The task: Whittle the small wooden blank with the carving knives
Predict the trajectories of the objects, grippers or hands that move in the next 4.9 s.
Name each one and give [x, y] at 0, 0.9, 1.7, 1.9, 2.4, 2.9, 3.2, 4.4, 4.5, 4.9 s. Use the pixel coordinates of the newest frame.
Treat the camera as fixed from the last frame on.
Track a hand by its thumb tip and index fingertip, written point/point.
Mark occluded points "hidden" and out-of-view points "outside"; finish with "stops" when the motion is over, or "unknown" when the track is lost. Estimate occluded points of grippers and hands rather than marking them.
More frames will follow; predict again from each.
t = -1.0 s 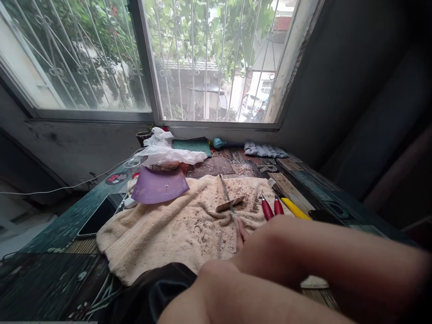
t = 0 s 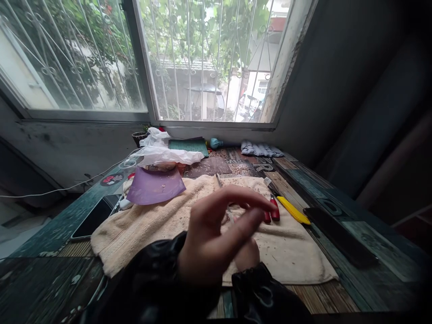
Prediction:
long thin metal file with pale handle: hidden [226, 205] [227, 205] [228, 206] [223, 206] [224, 207] [226, 212] stops
left hand: [259, 209]/[274, 208] [223, 207]/[224, 206] [222, 206]/[223, 205] stops

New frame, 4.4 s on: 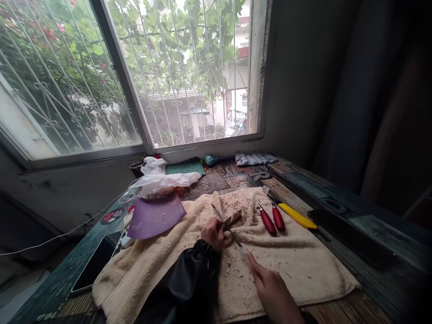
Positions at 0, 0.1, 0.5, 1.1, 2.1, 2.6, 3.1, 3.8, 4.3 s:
right hand: [254, 266]/[244, 250] [257, 269]/[247, 253] [248, 258]/[238, 243] [243, 255]/[235, 241] [242, 256]/[237, 242] [244, 257]/[239, 243] [244, 256]/[240, 243] stops

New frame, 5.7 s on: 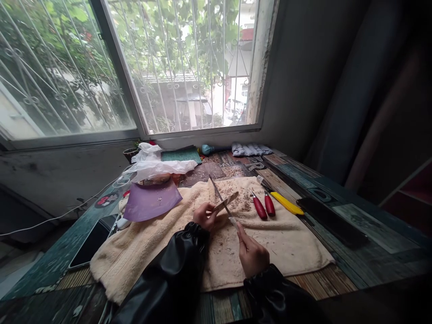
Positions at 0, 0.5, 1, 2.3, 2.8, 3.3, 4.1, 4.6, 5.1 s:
small brown wooden blank: [225, 202] [226, 201] [228, 203] [225, 202] [221, 203] [213, 196] [210, 192] stops
long thin metal file with pale handle: [226, 207] [226, 208] [228, 208] [223, 208] [237, 207] [236, 206] [235, 204] [235, 205] [220, 208]
left hand: [219, 210]/[216, 211] [219, 210]/[217, 211] [219, 211]/[217, 211] [215, 206]/[218, 213] [218, 211]/[212, 200] [213, 207]/[204, 196] [208, 204]/[198, 193] [210, 205]/[200, 194] [205, 202]/[197, 193]
right hand: [242, 235]/[239, 224] [242, 234]/[239, 224] [242, 235]/[239, 224] [239, 236]/[236, 225] [246, 231]/[246, 221] [246, 232]/[248, 221] [246, 232]/[247, 221] [246, 232]/[247, 220] [238, 237]/[235, 224]

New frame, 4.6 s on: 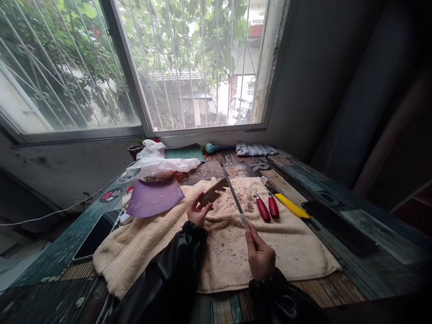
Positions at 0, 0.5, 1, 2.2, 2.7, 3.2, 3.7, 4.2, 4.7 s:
long thin metal file with pale handle: [238, 205] [223, 208] [220, 209] [222, 209] [235, 206] [240, 206] stops
right hand: [249, 234]/[250, 221] [240, 238]/[237, 225] [239, 238]/[236, 226] [239, 239]/[235, 227] [247, 234]/[246, 224] [250, 233]/[251, 222] stops

